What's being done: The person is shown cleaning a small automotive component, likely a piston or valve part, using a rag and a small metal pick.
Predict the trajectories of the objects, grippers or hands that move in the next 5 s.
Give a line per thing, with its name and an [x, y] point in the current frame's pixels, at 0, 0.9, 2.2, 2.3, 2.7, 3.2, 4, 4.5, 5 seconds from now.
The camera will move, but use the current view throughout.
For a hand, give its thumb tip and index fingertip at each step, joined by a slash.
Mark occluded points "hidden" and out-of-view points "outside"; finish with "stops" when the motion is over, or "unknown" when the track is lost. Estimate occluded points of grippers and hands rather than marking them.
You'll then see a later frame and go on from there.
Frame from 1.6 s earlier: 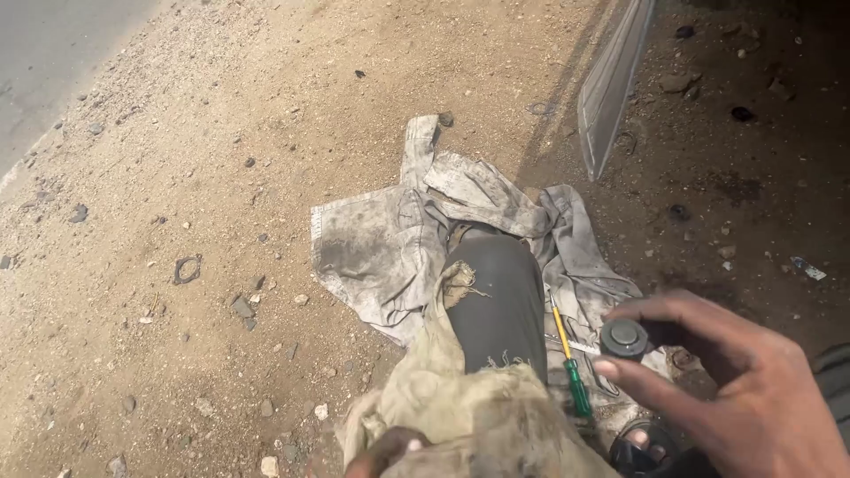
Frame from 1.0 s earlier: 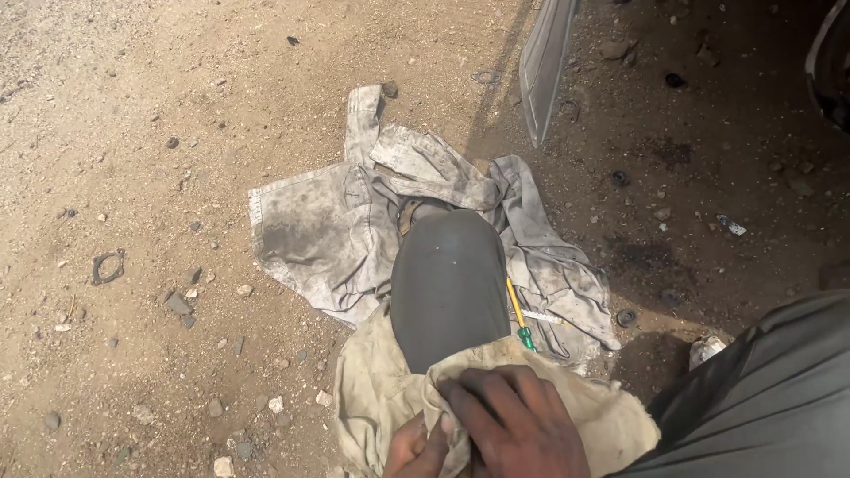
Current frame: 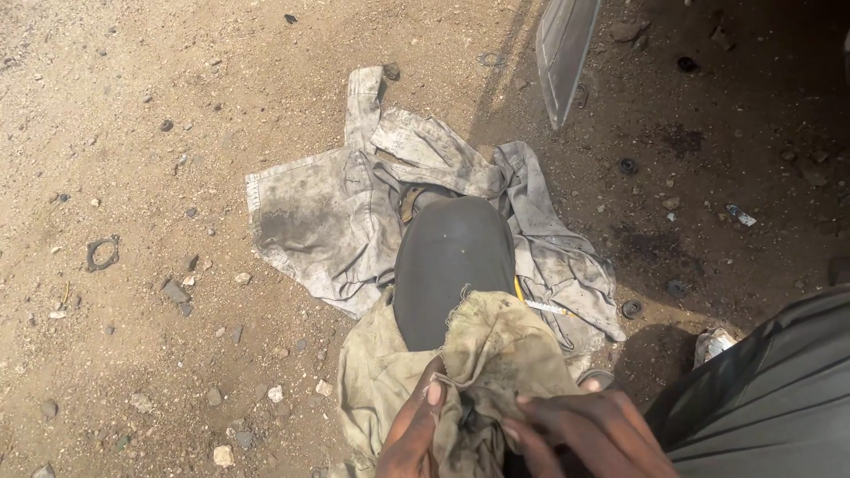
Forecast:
small black cylindrical piston: [570, 413] [520, 407] [527, 421] [531, 427] [546, 446] [576, 452] hidden hidden hidden
yellow and white hacksaw blade: [542, 307] [542, 307] [542, 307] [542, 307] [542, 307] [542, 307] [542, 307] [542, 307] [572, 331]
left hand: [425, 389]/[451, 362] [450, 391]/[455, 353] [501, 440]/[483, 411] [505, 447]/[487, 420] [498, 439]/[486, 427] [474, 437]/[476, 399] [519, 418]/[513, 406] [447, 414]/[456, 379] [408, 374]/[418, 355]
right hand: [529, 409]/[538, 385] [510, 429]/[530, 383] [521, 449]/[519, 397] [529, 451]/[522, 408] [562, 458]/[538, 439] outside/[574, 425] outside/[568, 456] [466, 426]/[490, 393] [538, 280]/[546, 282]

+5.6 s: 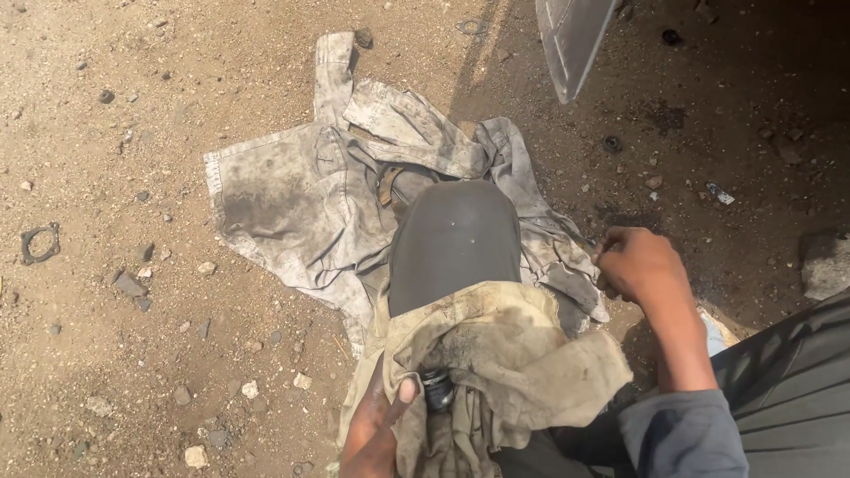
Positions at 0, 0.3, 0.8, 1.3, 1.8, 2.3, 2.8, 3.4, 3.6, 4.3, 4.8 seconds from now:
small black cylindrical piston: [437, 390] [453, 390] [453, 410] [449, 389] [448, 381] [444, 384] [454, 387] [451, 388] [448, 384] [453, 390] [449, 374]
stained beige rag: [478, 365] [474, 378] [466, 354] [465, 343] [467, 342] [465, 351] [462, 343] [470, 349] [465, 346] [469, 346] [464, 334]
yellow and white hacksaw blade: [628, 360] [662, 389] [484, 399] [467, 370] [495, 377] [655, 414] [508, 375] [485, 390] [476, 395] hidden hidden
left hand: [405, 378]/[397, 345] [437, 407]/[424, 350] [414, 397]/[407, 356] [444, 438]/[430, 358] [465, 432]/[428, 356] [461, 417]/[428, 356] [460, 401]/[437, 357] [466, 403]/[443, 362] [463, 402]/[440, 363] [461, 407]/[441, 364] [456, 409]/[440, 366]
right hand: [600, 272]/[604, 265] [671, 428]/[671, 416] [457, 442]/[467, 377] [458, 414]/[457, 355] [466, 413]/[456, 363] [662, 459]/[650, 423] [496, 411]/[492, 380] [508, 438]/[498, 420] [499, 422]/[486, 384] [486, 399]/[482, 379] [481, 396]/[478, 370]

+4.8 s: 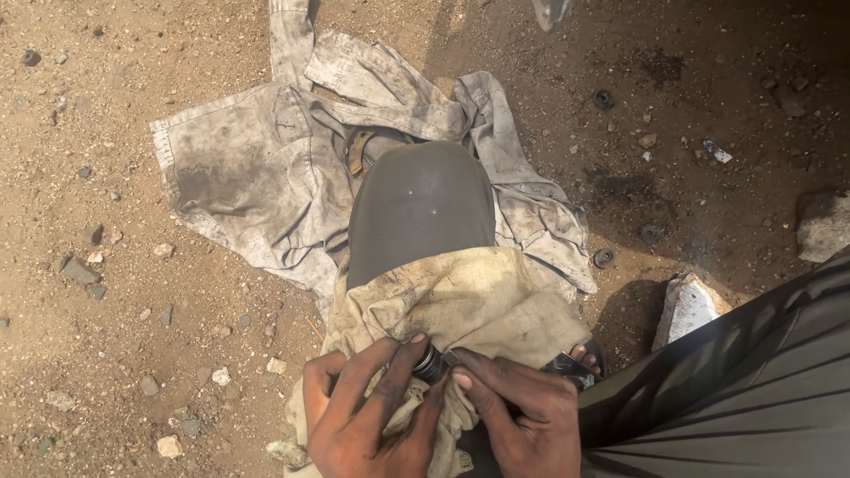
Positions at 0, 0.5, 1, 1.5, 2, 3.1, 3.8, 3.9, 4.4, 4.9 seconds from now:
small black cylindrical piston: [429, 364] [431, 366] [439, 361] [436, 364] [431, 374] [411, 363] [414, 356] [412, 356] [407, 364] [416, 363]
left hand: [438, 400]/[419, 357] [445, 384]/[420, 345] [441, 399]/[420, 343] [441, 408]/[428, 343] [438, 413]/[426, 349] [421, 385]/[399, 338] [425, 388]/[409, 342] [419, 384]/[402, 338] stops
right hand: [463, 386]/[460, 359] [463, 373]/[457, 352] [459, 369]/[451, 349] [460, 374]/[453, 351] [454, 387]/[448, 359] [439, 380]/[433, 352] [434, 385]/[427, 355] [440, 376]/[431, 347] [444, 377]/[436, 350] [447, 376]/[440, 346]

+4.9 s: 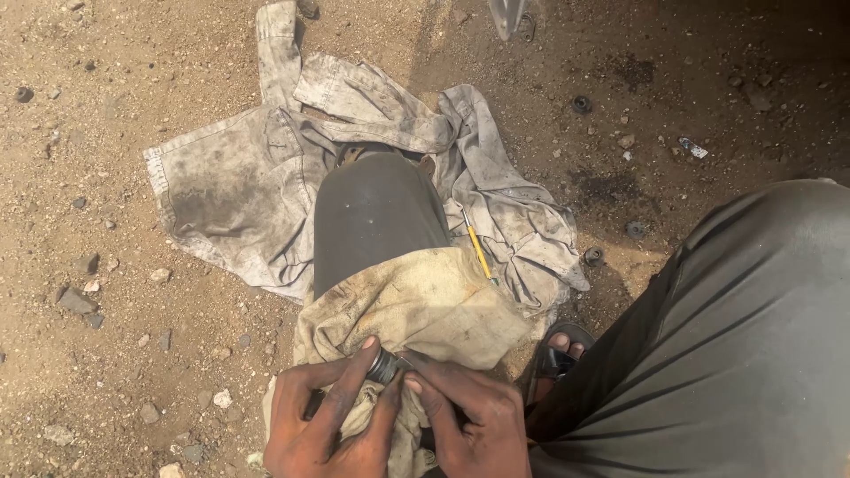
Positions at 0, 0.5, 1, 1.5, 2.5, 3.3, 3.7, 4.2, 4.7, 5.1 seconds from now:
yellow and white hacksaw blade: [528, 441] [532, 442] [532, 434] hidden hidden [538, 416] [537, 421] [527, 420] [411, 371] [407, 370]
left hand: [393, 384]/[365, 341] [394, 391]/[367, 349] [393, 393]/[369, 352] [400, 399]/[379, 344] [384, 404]/[364, 368] [393, 397]/[375, 358] [386, 407]/[371, 376] [388, 406]/[373, 366] [390, 403]/[378, 365] [396, 400]/[381, 359]
right hand: [416, 379]/[409, 350] [414, 386]/[405, 357] [413, 392]/[402, 360] [414, 379]/[408, 349] [420, 382]/[411, 351] [420, 392]/[406, 358] [421, 388]/[412, 358] [408, 402]/[403, 394] [426, 385]/[422, 372] [424, 380]/[421, 372]

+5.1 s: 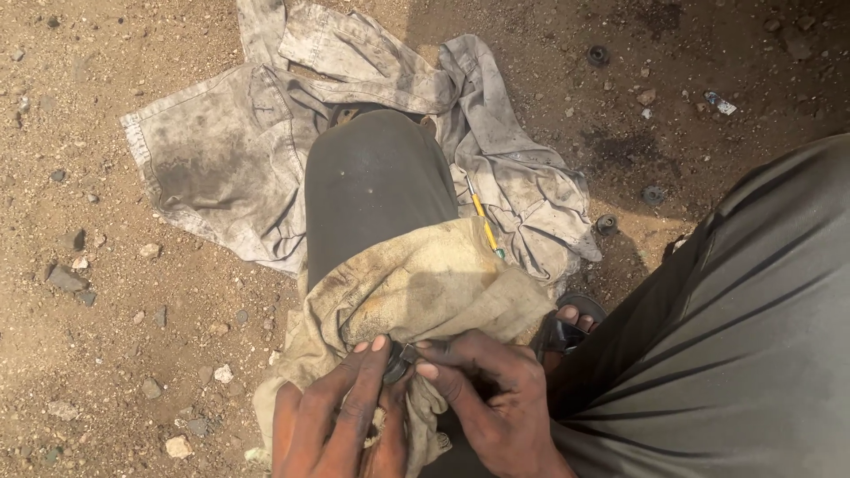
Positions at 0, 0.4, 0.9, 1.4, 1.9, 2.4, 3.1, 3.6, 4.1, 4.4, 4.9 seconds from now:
small black cylindrical piston: [397, 362] [398, 357] [396, 366] [390, 370] [393, 366] [394, 355] [405, 354] [413, 381] [401, 373] [396, 363] [402, 359]
stained beige rag: [412, 299] [413, 297] [417, 306] [412, 310] [410, 304] [406, 296] [410, 296] [427, 316] [415, 316] [410, 306] [421, 299]
yellow and white hacksaw blade: [410, 355] [408, 363] [406, 373] [403, 383] [414, 362] [410, 345] [417, 343] [417, 346] [416, 350] [416, 352] [423, 343]
left hand: [399, 386]/[382, 344] [398, 387]/[386, 345] [396, 383]/[379, 343] [394, 385]/[378, 344] [393, 380]/[376, 341] [400, 377]/[383, 337] [401, 374]/[387, 329] [422, 403]/[405, 358] [402, 387]/[386, 350] [405, 375]/[385, 339] [412, 375]/[390, 334]
right hand: [429, 365]/[426, 356] [422, 379]/[421, 370] [424, 378]/[424, 367] [422, 382]/[422, 372] [429, 370]/[430, 363] [428, 362]/[432, 363] [427, 372]/[423, 356] [438, 398]/[438, 382] [419, 398]/[414, 372] [429, 369]/[430, 357] [432, 371]/[434, 352]

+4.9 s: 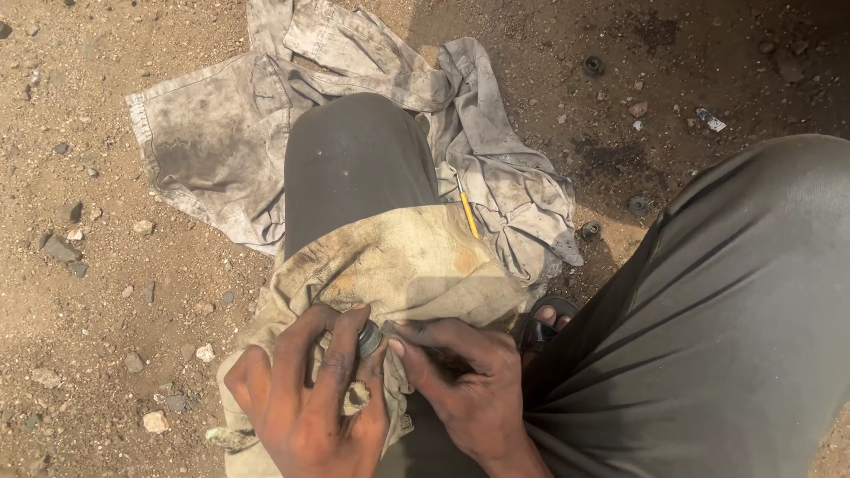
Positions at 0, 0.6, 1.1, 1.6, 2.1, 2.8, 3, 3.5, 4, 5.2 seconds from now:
small black cylindrical piston: [369, 341] [375, 339] [372, 352] [380, 357] [368, 350] [368, 335] [366, 352] [363, 360] [357, 347] [375, 360]
stained beige rag: [392, 285] [392, 283] [393, 299] [398, 303] [382, 295] [386, 284] [389, 294] [386, 302] [385, 290] [392, 300]
yellow and white hacksaw blade: [390, 328] [454, 386] [556, 435] [389, 366] [385, 358] [553, 422] hidden hidden hidden hidden
left hand: [378, 359]/[358, 316] [371, 362]/[361, 313] [370, 359]/[358, 311] [376, 376]/[362, 322] [366, 354]/[352, 308] [376, 369]/[363, 318] [368, 369]/[358, 321] [361, 369]/[358, 325] [373, 374]/[357, 330] [373, 377]/[371, 334]
right hand: [397, 355]/[401, 337] [392, 371]/[389, 342] [399, 363]/[395, 334] [402, 381]/[393, 346] [392, 362]/[389, 330] [403, 359]/[395, 338] [393, 363]/[386, 344] [398, 368]/[393, 352] [398, 371]/[397, 348] [411, 384]/[410, 360]

